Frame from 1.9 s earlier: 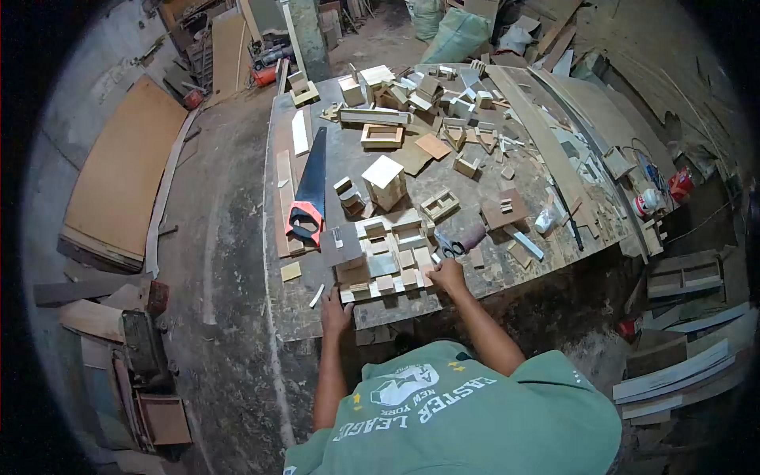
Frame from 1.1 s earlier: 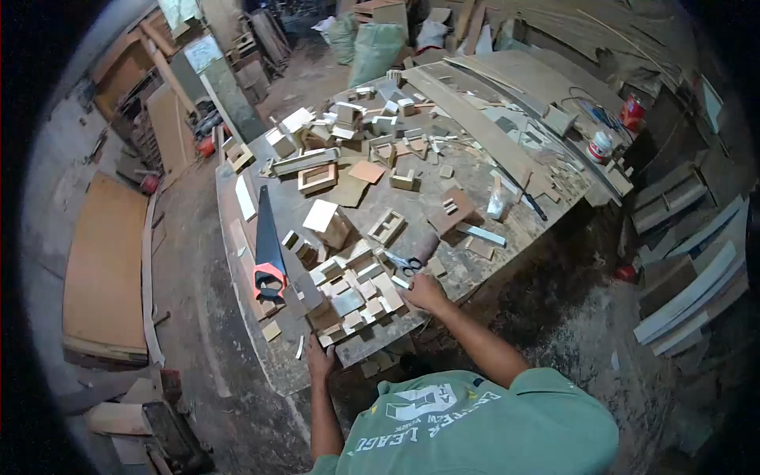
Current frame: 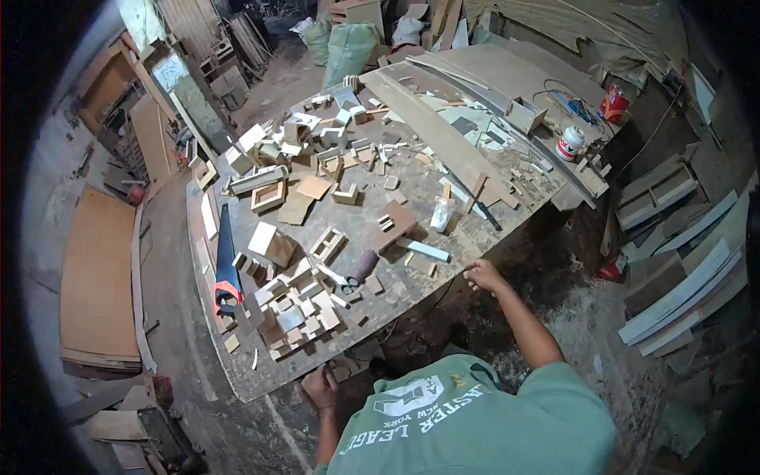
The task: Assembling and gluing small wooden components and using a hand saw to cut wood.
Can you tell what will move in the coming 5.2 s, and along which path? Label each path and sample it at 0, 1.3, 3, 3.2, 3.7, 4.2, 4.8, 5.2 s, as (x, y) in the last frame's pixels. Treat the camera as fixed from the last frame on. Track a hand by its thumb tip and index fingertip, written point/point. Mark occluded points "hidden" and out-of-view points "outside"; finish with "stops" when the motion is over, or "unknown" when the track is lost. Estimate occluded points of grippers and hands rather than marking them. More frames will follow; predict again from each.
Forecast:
clear plastic glue cup: (441, 216) (452, 202) (471, 223) (473, 229) (471, 239) (467, 240) (481, 255) (478, 257)
small wooden glue stick: (446, 191) (450, 186) (522, 208) (519, 224) (510, 233) (524, 236) (512, 253) (516, 251)
left hand: (328, 372)/(323, 365) (445, 229)/(426, 211) (461, 227)/(449, 212) (465, 232)/(453, 218) (466, 240)/(451, 228) (468, 239)/(451, 228) (480, 248)/(464, 236) (478, 248)/(461, 240)
right hand: (464, 273)/(464, 267) (441, 201)/(444, 197) (504, 217)/(503, 205) (500, 233)/(497, 217) (495, 243)/(490, 229) (505, 245)/(505, 233) (494, 254)/(489, 242) (496, 255)/(492, 245)

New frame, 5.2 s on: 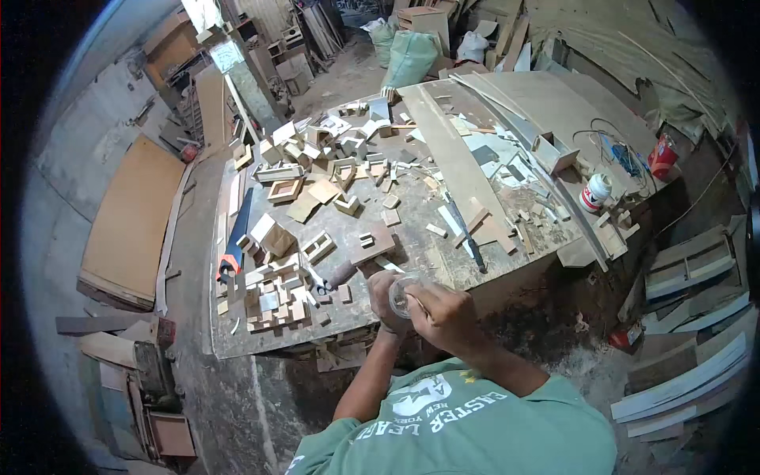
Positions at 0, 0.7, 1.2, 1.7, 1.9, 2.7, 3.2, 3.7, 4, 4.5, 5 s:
clear plastic glue cup: (404, 297) (402, 285) (394, 296) (394, 299) (396, 299) (376, 300) (363, 292) stops
small wooden glue stick: (419, 305) (437, 291) (418, 303) (408, 315) (412, 316) (384, 303) hidden hidden hidden hidden hidden
left hand: (416, 288)/(395, 276) (416, 290)/(391, 264) (413, 301)/(388, 276) (409, 299)/(391, 277) (411, 299)/(396, 278) (387, 310)/(369, 297) (379, 299)/(353, 290) (373, 318)/(351, 305) (377, 319)/(362, 306) (346, 354)/(335, 341) (297, 379)/(295, 368)
right hand: (416, 301)/(413, 290) (430, 290)/(430, 282) (415, 304)/(411, 293) (410, 320)/(406, 309) (411, 314)/(405, 304) (430, 322)/(421, 292) (420, 305)/(411, 287) (424, 313)/(415, 279) (425, 304)/(420, 280) (423, 315)/(428, 278) (359, 370)/(354, 342)

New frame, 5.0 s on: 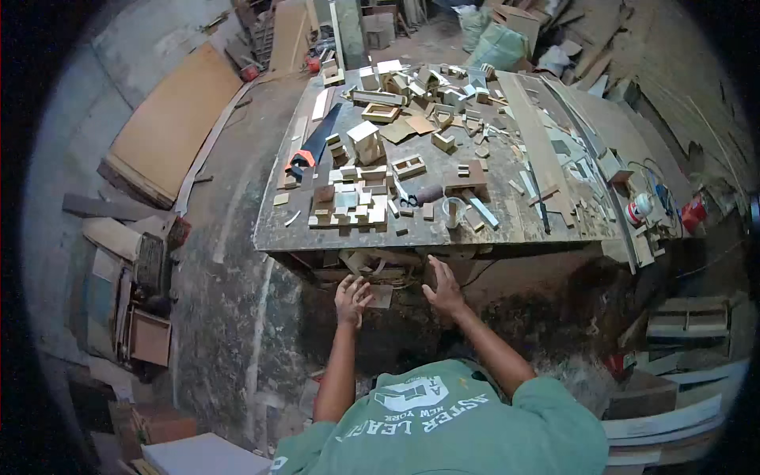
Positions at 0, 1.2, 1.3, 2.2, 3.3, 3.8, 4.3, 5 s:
long metal file with black handle: (538, 199) (538, 199) (533, 201) (537, 191) (357, 296) (297, 265) (253, 212) (240, 215)
left hand: (352, 284)/(349, 275) (447, 245)/(472, 243) (462, 238)/(482, 236) (484, 229)/(493, 232) (327, 341)/(334, 326) (282, 347)/(286, 335) (197, 284)/(214, 264) (180, 263)/(198, 253)
right hand: (426, 285)/(433, 254) (520, 262)/(526, 251) (532, 246)/(537, 237) (539, 227)/(541, 220) (377, 321)/(372, 313) (329, 276)/(318, 263) (282, 241)/(273, 226) (246, 238)/(248, 229)

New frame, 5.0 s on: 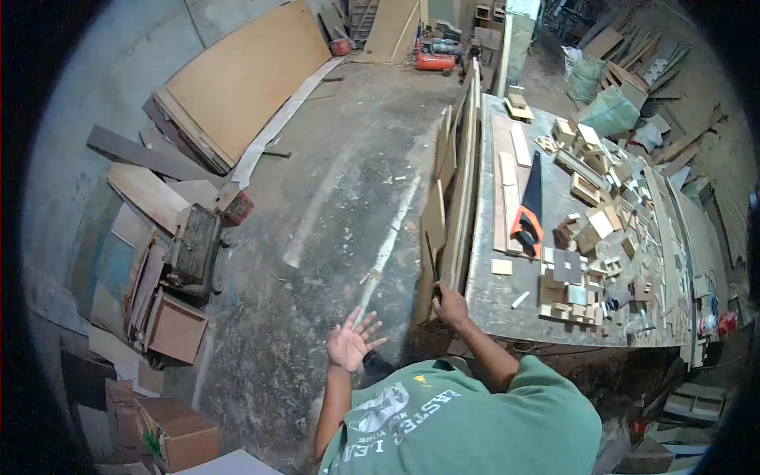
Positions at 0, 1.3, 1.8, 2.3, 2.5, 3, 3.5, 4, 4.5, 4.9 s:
long metal file with black handle: (432, 264) (400, 186) (479, 223) (475, 213) (477, 222) (479, 216) (475, 206) (463, 226) (468, 233) (470, 237)
left hand: (337, 326)/(361, 308) (374, 188)/(386, 194) (453, 198)/(457, 208) (499, 191)/(511, 186) (503, 191)/(508, 191) (524, 184)/(529, 187) (513, 192)/(521, 192) (496, 191)/(512, 186) (489, 189)/(508, 188) (498, 191)/(518, 189)
right hand: (436, 298)/(437, 284) (409, 218)/(414, 215) (464, 254)/(463, 262) (450, 240)/(450, 249) (447, 247)/(445, 257) (451, 238)/(449, 247) (447, 231)/(444, 241) (432, 246)/(427, 254) (432, 250)/(429, 258) (436, 255)/(435, 261)

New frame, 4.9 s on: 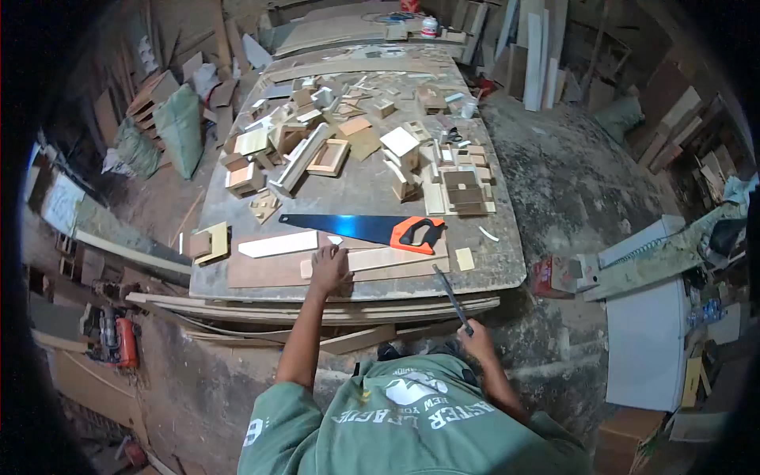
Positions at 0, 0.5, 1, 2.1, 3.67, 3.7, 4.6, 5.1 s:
long metal file with black handle: (454, 300) (457, 283) (411, 264) (358, 182) (347, 229) (346, 233) (362, 257) (360, 274)
shallow square wooden box: (329, 157) (329, 157) (329, 157) (329, 157) (339, 254) (338, 258) (360, 290) (356, 302)
left hand: (345, 273)/(344, 248) (345, 275)/(344, 261) (330, 275)/(326, 276) (295, 275)/(280, 269) (322, 266)/(301, 255) (331, 266)/(310, 254) (350, 291)/(359, 286) (351, 305)/(361, 304)
right hand: (459, 329)/(464, 329) (466, 312)/(471, 312) (431, 290)/(437, 287) (353, 216)/(359, 217) (349, 272)/(356, 254) (348, 277)/(354, 259) (360, 317)/(373, 282) (359, 328)/(373, 296)

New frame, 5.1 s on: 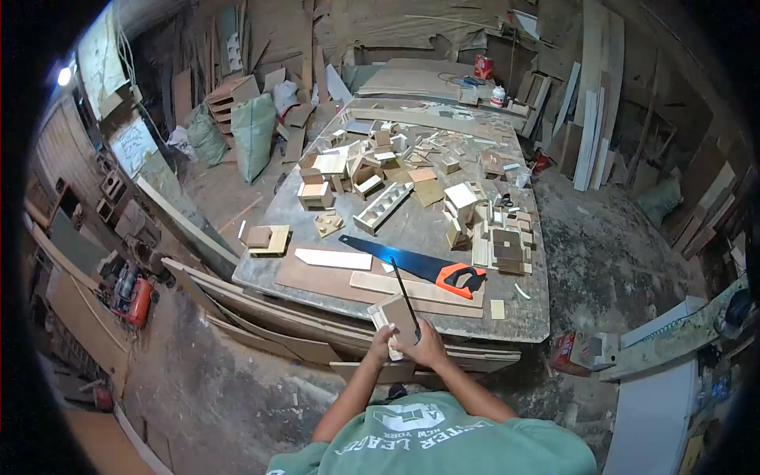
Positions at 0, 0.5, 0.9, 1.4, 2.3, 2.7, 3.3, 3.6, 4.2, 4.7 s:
long metal file with black handle: (406, 299) (434, 315) (489, 337) (596, 361) (601, 300) (599, 254) (586, 216) (583, 202) (554, 200) (506, 163)
shallow square wooden box: (395, 323) (422, 339) (477, 359) (563, 363) (587, 316) (596, 277) (591, 249) (592, 228) (570, 206) (546, 194)
left hand: (389, 326)/(397, 328) (417, 341)/(424, 345) (469, 358)/(476, 362) (550, 362)/(552, 358) (581, 317)/(576, 315) (587, 295)/(594, 278) (586, 264)/(591, 254) (587, 238)/(592, 229) (566, 220)/(554, 214) (537, 209)/(527, 211)
right hand: (393, 346)/(412, 322) (421, 360)/(439, 336) (486, 372)/(494, 357) (592, 391)/(592, 382) (600, 334)/(597, 325) (600, 285)/(596, 281) (594, 242)/(591, 242) (592, 222)/(588, 224) (562, 204)/(556, 200) (521, 171)/(519, 167)

